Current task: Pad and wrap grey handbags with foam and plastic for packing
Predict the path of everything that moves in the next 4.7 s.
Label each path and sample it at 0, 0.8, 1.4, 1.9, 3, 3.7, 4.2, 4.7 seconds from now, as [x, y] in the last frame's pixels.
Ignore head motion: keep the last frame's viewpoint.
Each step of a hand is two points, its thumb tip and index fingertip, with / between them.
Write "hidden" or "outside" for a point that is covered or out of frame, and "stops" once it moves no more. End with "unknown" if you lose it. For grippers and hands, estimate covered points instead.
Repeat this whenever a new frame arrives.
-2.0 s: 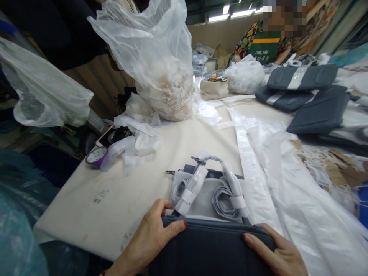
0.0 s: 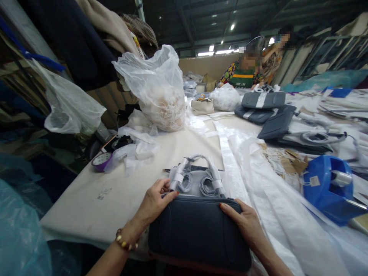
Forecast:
grey handbag with wrapped handles: [198, 225] [199, 225] [198, 226] [198, 226] [208, 203] stops
left hand: [176, 188]/[173, 181] [178, 194]/[172, 197] [179, 192]/[175, 182] [202, 173]/[206, 172] [199, 173]/[204, 170] [204, 171]/[205, 173] unknown
right hand: [222, 204]/[226, 210] [222, 201]/[223, 207] [220, 200]/[222, 205] [221, 201]/[224, 207] [218, 181]/[217, 174] [202, 210]/[199, 198] unknown

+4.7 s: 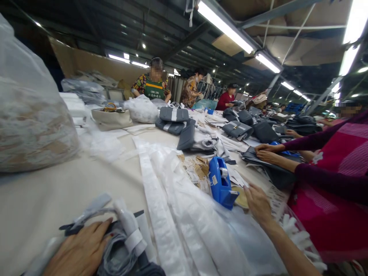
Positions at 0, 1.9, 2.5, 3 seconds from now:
right hand: [243, 188]/[241, 192] [188, 239]/[197, 245] [181, 192]/[182, 193] [167, 240]/[162, 226]

